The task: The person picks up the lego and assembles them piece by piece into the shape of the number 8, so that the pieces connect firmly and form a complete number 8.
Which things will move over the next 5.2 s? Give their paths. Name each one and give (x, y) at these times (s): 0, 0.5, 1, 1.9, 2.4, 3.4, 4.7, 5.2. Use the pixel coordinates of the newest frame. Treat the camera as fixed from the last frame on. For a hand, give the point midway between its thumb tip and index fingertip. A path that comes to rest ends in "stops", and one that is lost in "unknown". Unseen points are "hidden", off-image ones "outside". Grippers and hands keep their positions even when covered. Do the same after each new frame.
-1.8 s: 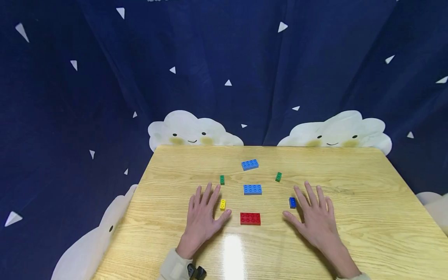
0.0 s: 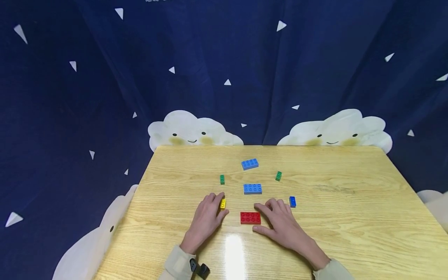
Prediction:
red lego brick: (251, 218) (251, 218) (252, 212) (251, 209) stops
small yellow lego brick: (223, 204) (223, 203) (225, 205) (233, 205) (238, 206) (243, 205) stops
left hand: (228, 202) (228, 203) (229, 206) (238, 206) (243, 207) (247, 206) stops

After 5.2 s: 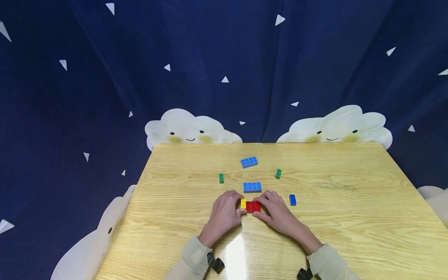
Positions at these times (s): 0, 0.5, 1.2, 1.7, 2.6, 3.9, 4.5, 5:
small dark blue lego brick: (293, 199) (293, 199) (293, 199) (293, 199) (293, 199) (279, 201) (268, 201) (262, 203)
right hand: (254, 208) (254, 208) (272, 202) (281, 199) (292, 200) (280, 202) (268, 203) (261, 204)

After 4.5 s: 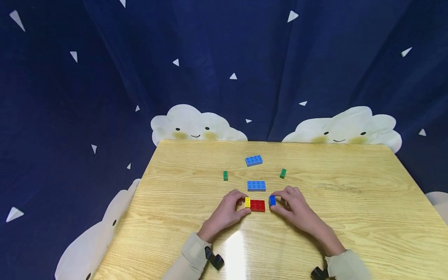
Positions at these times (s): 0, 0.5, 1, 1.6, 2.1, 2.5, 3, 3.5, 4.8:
small dark blue lego brick: (272, 201) (266, 202) (264, 202) (263, 202) (263, 202) (263, 202) (266, 202) (266, 202) (264, 199)
left hand: (252, 204) (251, 204) (251, 204) (252, 204) (252, 204) (251, 204) (250, 193) (248, 184) (249, 180)
right hand: (273, 202) (266, 203) stops

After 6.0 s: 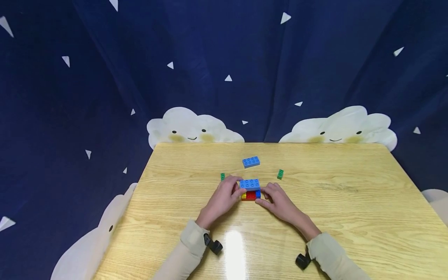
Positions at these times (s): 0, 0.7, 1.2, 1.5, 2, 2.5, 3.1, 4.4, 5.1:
left hand: (246, 184) (248, 188) (247, 189) (247, 189) (246, 189) (246, 189) (237, 181) (226, 177) (229, 179)
right hand: (259, 198) (258, 198) (258, 197) (260, 189) stops

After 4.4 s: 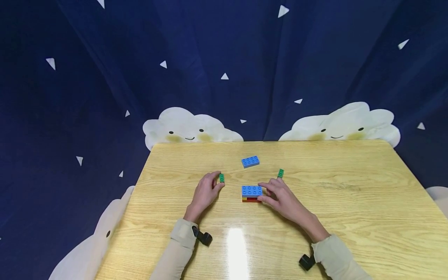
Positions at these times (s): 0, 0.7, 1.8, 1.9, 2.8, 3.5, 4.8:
small green lego brick: (222, 178) (225, 180) (241, 182) (243, 184) (245, 187) stops
left hand: (224, 178) (228, 180) (245, 184) (246, 185) (248, 188) stops
right hand: (260, 192) (260, 192) (260, 191) (260, 191) (259, 191) (259, 191) (275, 178)

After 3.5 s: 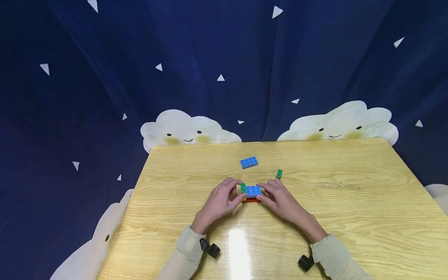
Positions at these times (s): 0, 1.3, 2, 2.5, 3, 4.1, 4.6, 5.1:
small green lego brick: (279, 173) (279, 173) (278, 175) (277, 178) (274, 179) (263, 182) (258, 186) (258, 187)
right hand: (258, 192) (273, 179) (279, 177) (279, 178) (276, 180) (265, 184) (261, 188) (259, 189)

